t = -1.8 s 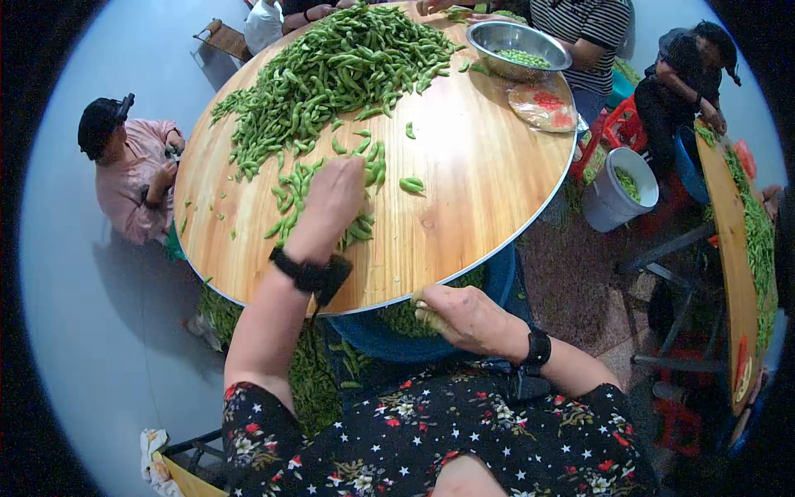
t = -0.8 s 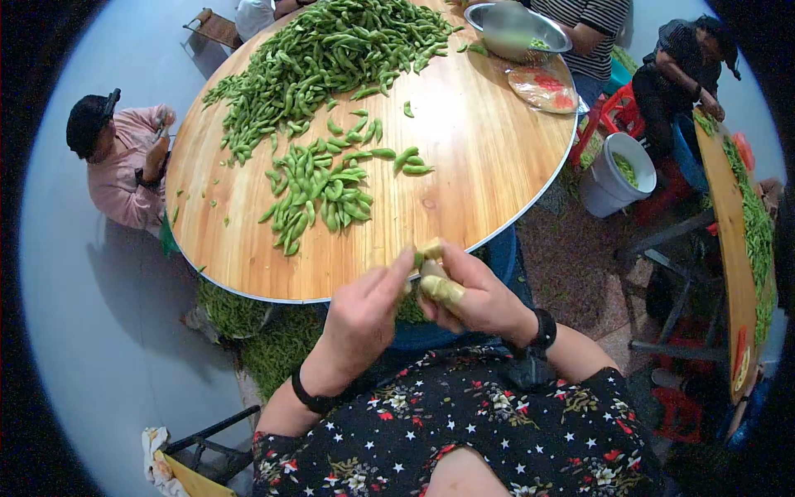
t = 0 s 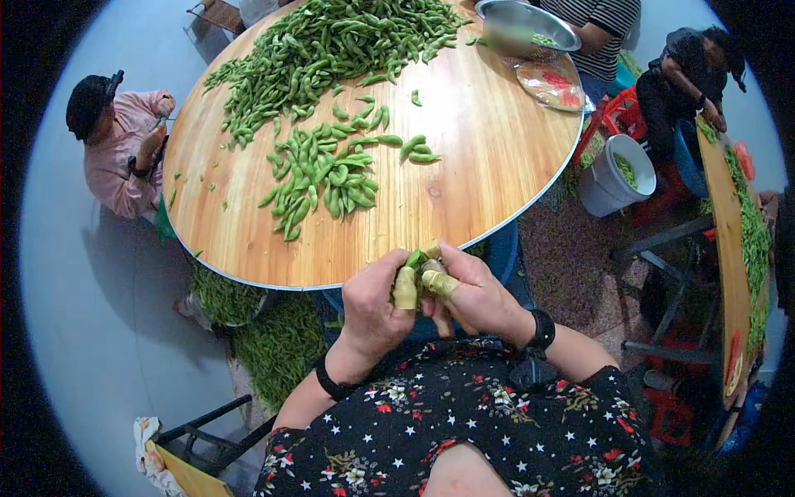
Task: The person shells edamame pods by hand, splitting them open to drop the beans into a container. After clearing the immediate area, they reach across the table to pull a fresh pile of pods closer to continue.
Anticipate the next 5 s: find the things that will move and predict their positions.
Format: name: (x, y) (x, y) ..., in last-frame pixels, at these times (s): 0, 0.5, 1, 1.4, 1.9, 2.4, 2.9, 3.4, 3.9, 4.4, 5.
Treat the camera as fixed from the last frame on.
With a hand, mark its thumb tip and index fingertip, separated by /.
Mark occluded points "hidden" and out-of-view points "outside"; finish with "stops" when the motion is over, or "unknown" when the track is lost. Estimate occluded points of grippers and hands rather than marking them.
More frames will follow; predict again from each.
small shelling knife: (434, 270) (450, 263) (447, 271) (448, 279) (459, 256) (453, 255) (452, 263) (452, 271) (453, 276) (458, 258) (465, 232)
small pile of edamame pods: (319, 174) (319, 174) (319, 174) (319, 174) (319, 174) (319, 174) (319, 174) (319, 174) (319, 174) (354, 158) (352, 164)
green edamame pod: (415, 260) (423, 282) (418, 277) (389, 309) hidden hidden hidden hidden hidden hidden hidden
green edamame pod: (389, 139) (389, 139) (389, 139) (389, 139) (398, 140) (430, 249) (434, 277) (430, 278) hidden hidden hidden
left hand: (415, 280)/(409, 256) (421, 290)/(426, 271) (412, 287)/(410, 279) (376, 320)/(376, 310) (393, 140)/(399, 132) (410, 256)/(422, 238) (416, 285)/(421, 274) (410, 289)/(422, 273) (335, 339)/(334, 317) (336, 182)/(326, 162) (378, 122)/(383, 115)
right hand: (426, 271)/(419, 275) (433, 278)/(440, 265) (427, 285)/(436, 274) (435, 293)/(436, 278) (454, 263)/(439, 250) (448, 266)/(435, 244) (448, 285)/(447, 275) (433, 286)/(429, 294) (445, 290)/(449, 277) (446, 267)/(449, 260) (458, 244)/(443, 237)

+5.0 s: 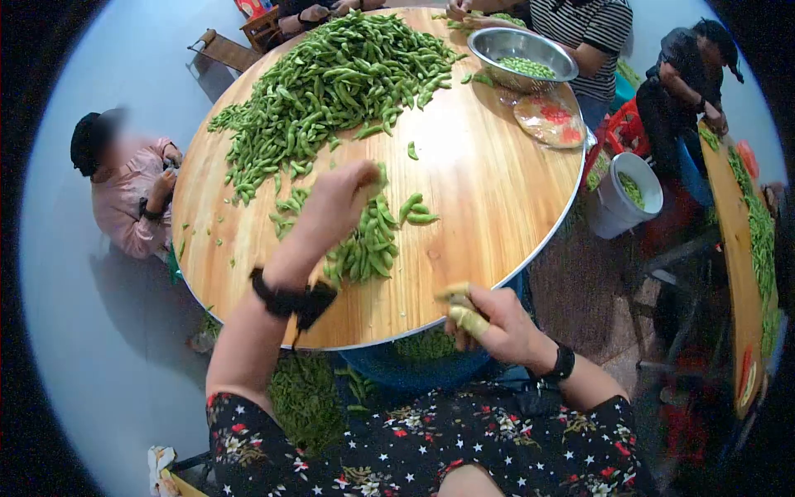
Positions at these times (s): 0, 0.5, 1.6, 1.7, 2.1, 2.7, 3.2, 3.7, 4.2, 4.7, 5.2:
small shelling knife: (461, 302) (431, 316) (406, 278) (406, 277) (416, 342) (381, 292) (399, 298) (413, 316) (411, 296) (440, 269) (417, 293)
green edamame pod: (380, 174) (404, 309) (385, 281) (385, 282) hidden hidden hidden hidden hidden hidden hidden
green edamame pod: hidden (271, 259) (271, 259) (271, 259) (271, 259) (338, 281) (383, 300) (381, 292) (390, 300) (335, 335) hidden
left hand: (372, 189)/(376, 182) (392, 320)/(392, 311) (379, 299)/(380, 284) (374, 304)/(375, 295) (279, 323)/(275, 313) (339, 296)/(342, 275) (369, 313)/(378, 280) (373, 307)/(371, 287) (375, 314)/(381, 298) (325, 348)/(325, 331) (297, 301)/(293, 289)
right hand: (454, 316)/(440, 307) (426, 326)/(411, 304) (396, 285)/(393, 275) (392, 287)/(390, 279) (412, 352)/(404, 340) (375, 299)/(364, 290) (388, 304)/(381, 295) (389, 292)/(379, 291) (388, 307)/(404, 284) (437, 280)/(428, 273) (415, 339)/(414, 329)

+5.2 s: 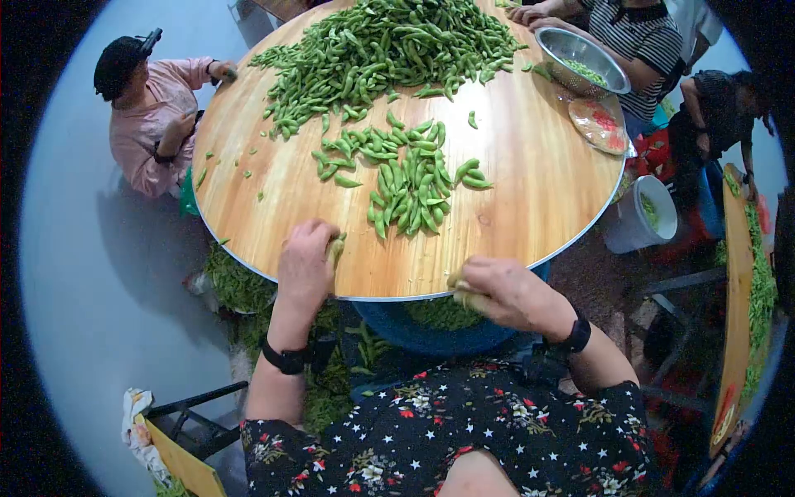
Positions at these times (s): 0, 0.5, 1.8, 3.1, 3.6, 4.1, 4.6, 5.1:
small shelling knife: (472, 252) (445, 272) (460, 283) hidden hidden (461, 260) (460, 271) (456, 265)
green edamame pod: (339, 237) (421, 262) (448, 297) hidden hidden hidden hidden hidden
green edamame pod: hidden hidden hidden hidden hidden (437, 241) (450, 263) (438, 256)
left hand: (335, 243)/(332, 229) (412, 272)/(410, 263) (427, 312)/(438, 295) (431, 240)/(426, 207) (411, 237)/(414, 197) (420, 260)/(431, 231) (433, 281)/(445, 247) (424, 267)/(428, 257)
right hand: (462, 298)/(462, 288) (440, 283)/(436, 267) (443, 302)/(444, 301) (435, 218)/(441, 217) (435, 234)/(431, 246) (457, 265)/(440, 263) (454, 275)/(442, 272) (449, 263)/(440, 267)

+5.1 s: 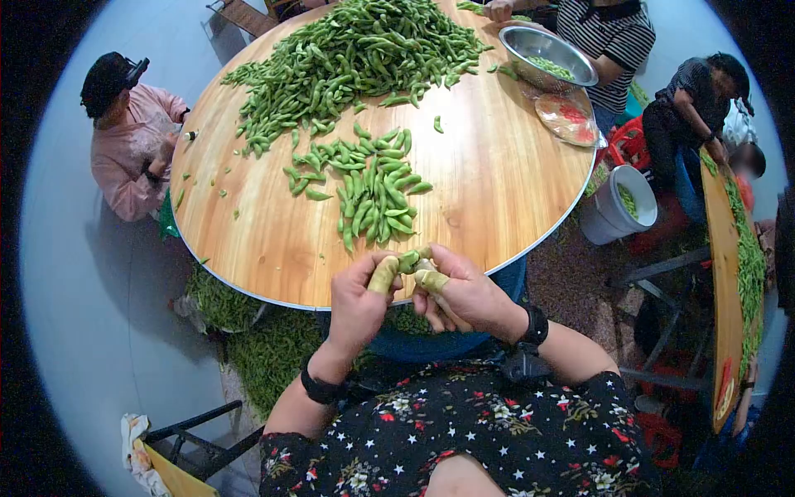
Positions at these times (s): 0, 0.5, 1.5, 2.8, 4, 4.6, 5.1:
small shelling knife: (426, 268) (441, 257) (470, 236) (449, 246) (437, 267) (454, 251) (457, 257)
green edamame pod: (409, 261) (424, 267) hidden hidden hidden hidden hidden
left hand: (396, 274)/(399, 263) (413, 288)/(419, 263) (409, 184)/(410, 176) (415, 247)/(408, 242) (415, 277)/(411, 276) (417, 269)/(414, 265) (429, 275)/(425, 276)
right hand: (419, 267)/(411, 272) (426, 268)/(433, 257) (462, 250)/(448, 238) (452, 259)/(436, 235) (432, 269)/(432, 256) (437, 263)/(439, 252) (444, 268)/(454, 260)

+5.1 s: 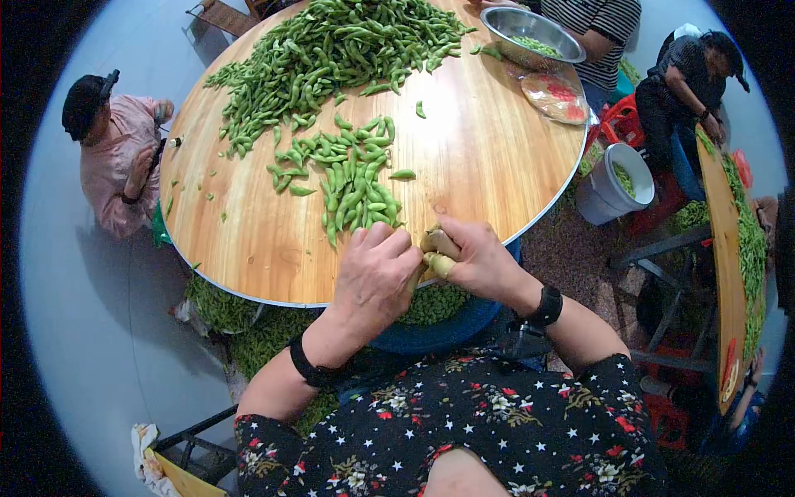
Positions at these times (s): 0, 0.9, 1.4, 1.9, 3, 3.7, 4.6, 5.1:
small shelling knife: (443, 245) hidden hidden hidden hidden hidden (403, 235) (407, 243)
left hand: (415, 266)/(410, 266) (389, 256)/(387, 236) (392, 272)/(392, 259) (386, 274)/(385, 266) (387, 269)/(393, 252) (291, 211)/(288, 199) (365, 234)/(368, 217) (380, 247)/(386, 213)
right hand: (430, 258)/(440, 249) (423, 258)/(412, 248) (421, 269)/(412, 250) (422, 277)/(414, 264) (402, 258)/(404, 255) (405, 278)/(400, 265) (399, 238)/(381, 235) (401, 247)/(386, 241)

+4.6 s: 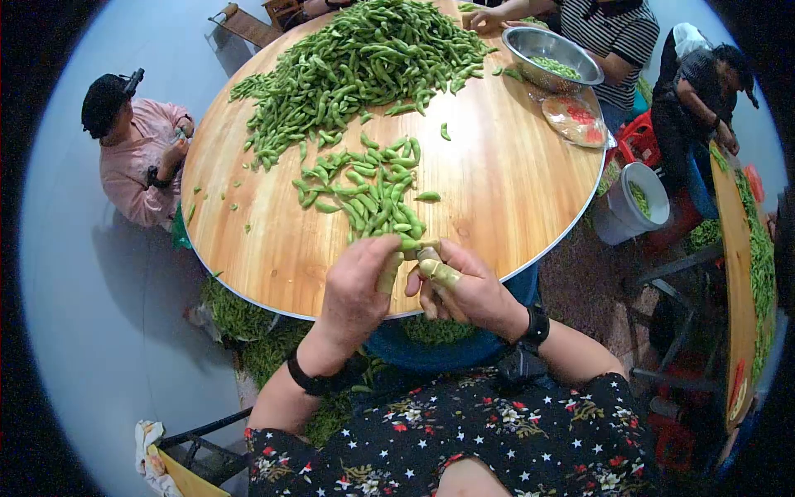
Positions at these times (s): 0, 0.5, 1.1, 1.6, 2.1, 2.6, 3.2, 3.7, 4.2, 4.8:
small shelling knife: (429, 257) (432, 265) (457, 301) (453, 296) (451, 271) (451, 275) (462, 289) (437, 256) (435, 272) (453, 306)
green edamame pod: (407, 245) (414, 251) (426, 270) (433, 265) (427, 264) (436, 299) hidden hidden hidden hidden
green edamame pod: hidden hidden hidden hidden hidden hidden hidden (418, 241) (418, 257) (427, 275)
left hand: (392, 255)/(395, 239) (406, 268)/(413, 236) (415, 279)/(429, 257) (421, 278)/(421, 262) (411, 276)/(416, 266) (417, 324)/(428, 296) (354, 176)/(353, 171) (398, 254)/(408, 235) (403, 275)/(413, 245) (414, 296)/(415, 277)
right hand: (425, 260)/(407, 256) (427, 270)/(412, 263) (436, 274)/(425, 276) (440, 269)/(430, 275) (436, 276)/(438, 270) (453, 286)/(450, 277) (457, 295)/(452, 285) (430, 260)/(415, 256) (427, 273)/(415, 266) (433, 281)/(424, 286)

